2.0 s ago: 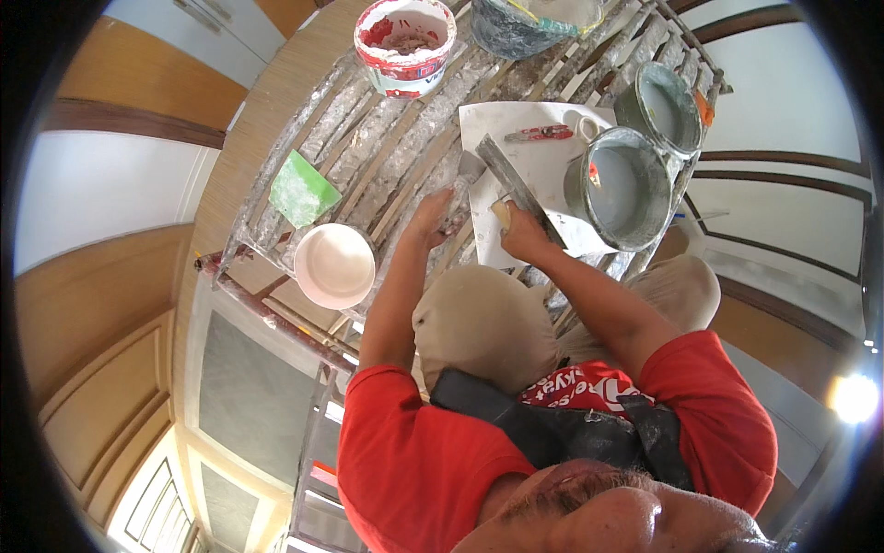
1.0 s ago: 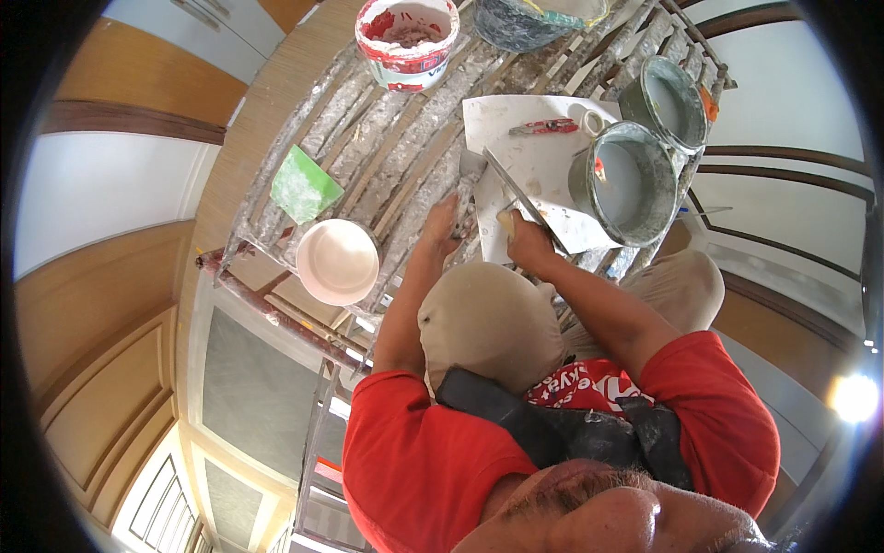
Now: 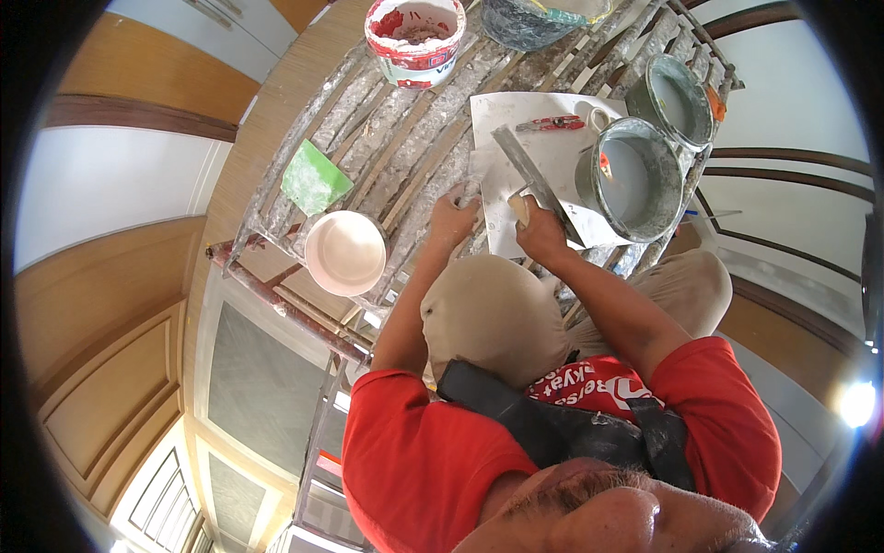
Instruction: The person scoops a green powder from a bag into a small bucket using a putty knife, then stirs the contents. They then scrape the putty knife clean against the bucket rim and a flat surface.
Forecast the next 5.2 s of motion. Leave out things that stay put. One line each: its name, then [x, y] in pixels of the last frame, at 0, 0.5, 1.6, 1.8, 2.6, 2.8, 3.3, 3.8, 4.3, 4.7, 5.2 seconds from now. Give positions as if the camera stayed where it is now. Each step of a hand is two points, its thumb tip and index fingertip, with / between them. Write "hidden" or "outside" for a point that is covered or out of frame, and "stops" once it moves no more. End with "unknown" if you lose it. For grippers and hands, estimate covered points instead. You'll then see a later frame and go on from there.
rectangular steel trowel with wooden handle: [536, 184] [518, 209] [521, 204] [517, 167] [524, 204] [522, 186] [524, 203] [530, 209] stops
left hand: [476, 195]/[472, 192] [480, 204]/[467, 205] [482, 206]/[464, 201] [482, 202]/[466, 195] [474, 204]/[457, 197] [475, 201]/[458, 194] [479, 205]/[464, 197] [483, 209]/[466, 204] [485, 212]/[469, 209] stops
right hand: [520, 226]/[524, 204] [518, 246]/[512, 227] [509, 240]/[508, 223] [509, 213]/[507, 196] [521, 243]/[518, 226] [519, 231]/[517, 213] [523, 244]/[523, 227] [528, 246]/[527, 231] [528, 248]/[526, 231] stops

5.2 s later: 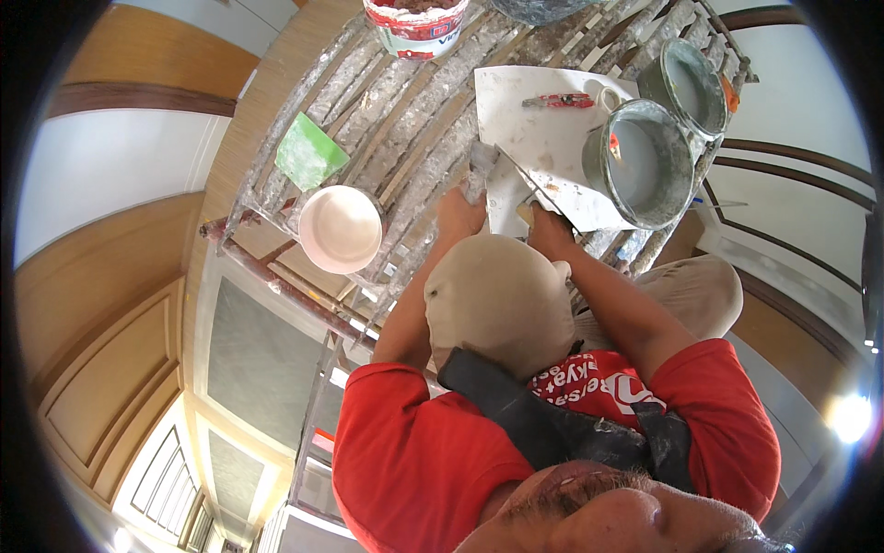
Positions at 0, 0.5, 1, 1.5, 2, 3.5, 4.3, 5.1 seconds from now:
rectangular steel trowel with wooden handle: [536, 191] [523, 199] [522, 192] [514, 205] [531, 138] [417, 122] [466, 162] [464, 148]
metal putty knife: [481, 165] [481, 165] [482, 164] [480, 165] [460, 168] [498, 77] [526, 133] [503, 141]
left hand: [484, 194]/[464, 183] [482, 195]/[464, 185] [483, 196]/[466, 186] [482, 197]/[469, 187] [473, 199]/[458, 193] [484, 123]/[462, 120] [501, 197]/[488, 191] [496, 183]/[482, 179]
right hand: [535, 231]/[533, 215] [519, 236]/[517, 216] [511, 232]/[512, 215] [505, 249]/[511, 231] [517, 181]/[520, 162] [532, 125]/[538, 98] [525, 153]/[525, 158] [513, 160]/[515, 160]

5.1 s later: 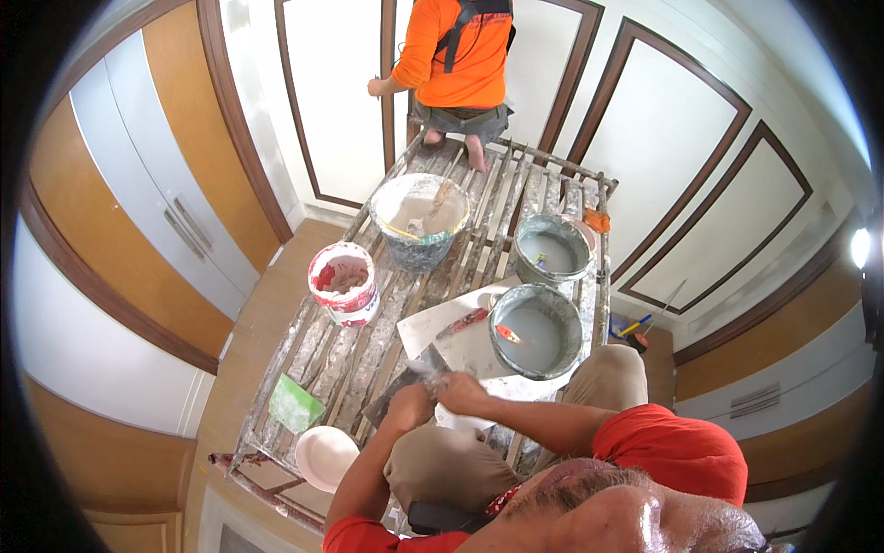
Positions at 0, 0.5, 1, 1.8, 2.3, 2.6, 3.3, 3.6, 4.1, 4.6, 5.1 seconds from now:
rectangular steel trowel with wooden handle: [405, 383] [417, 386] [407, 384] [417, 365] [379, 316] [379, 332] [387, 350] [389, 348] [434, 382] [450, 395] [461, 402]
metal putty knife: [430, 369] [446, 358] [432, 366] [451, 316] [442, 295] [446, 311] [459, 371] [459, 376] [462, 392] [466, 372] [470, 373]
left hand: [435, 401]/[426, 402] [438, 404]/[432, 405] [438, 400]/[424, 403] [427, 384]/[412, 376] [375, 348]/[373, 347] [369, 334]/[384, 322] [396, 348]/[393, 335] [398, 350]/[399, 339] [441, 380]/[445, 377] [452, 395]/[456, 395] [459, 406]/[463, 406]
right hand: [440, 380]/[445, 379] [446, 371]/[453, 373] [438, 382]/[441, 380] [455, 333]/[460, 333] [449, 322]/[457, 306] [471, 329]/[469, 310] [491, 393]/[482, 373] [490, 391]/[481, 374] [485, 401]/[478, 388] [481, 383]/[482, 374] [485, 392]/[489, 389]

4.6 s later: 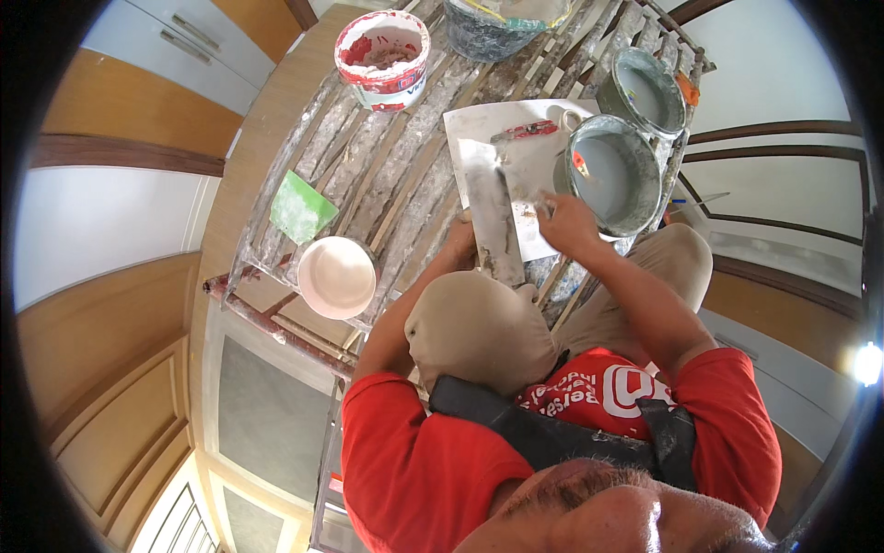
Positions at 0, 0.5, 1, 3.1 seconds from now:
metal putty knife: [522, 192] [524, 194] [515, 227] [514, 209]
left hand: [495, 213]/[498, 213] [499, 227]/[502, 227] [485, 207]/[493, 207] [507, 226]/[505, 223]
right hand: [538, 211]/[540, 199] [538, 222]/[540, 219] [531, 243]/[530, 231] [535, 221]/[535, 210]

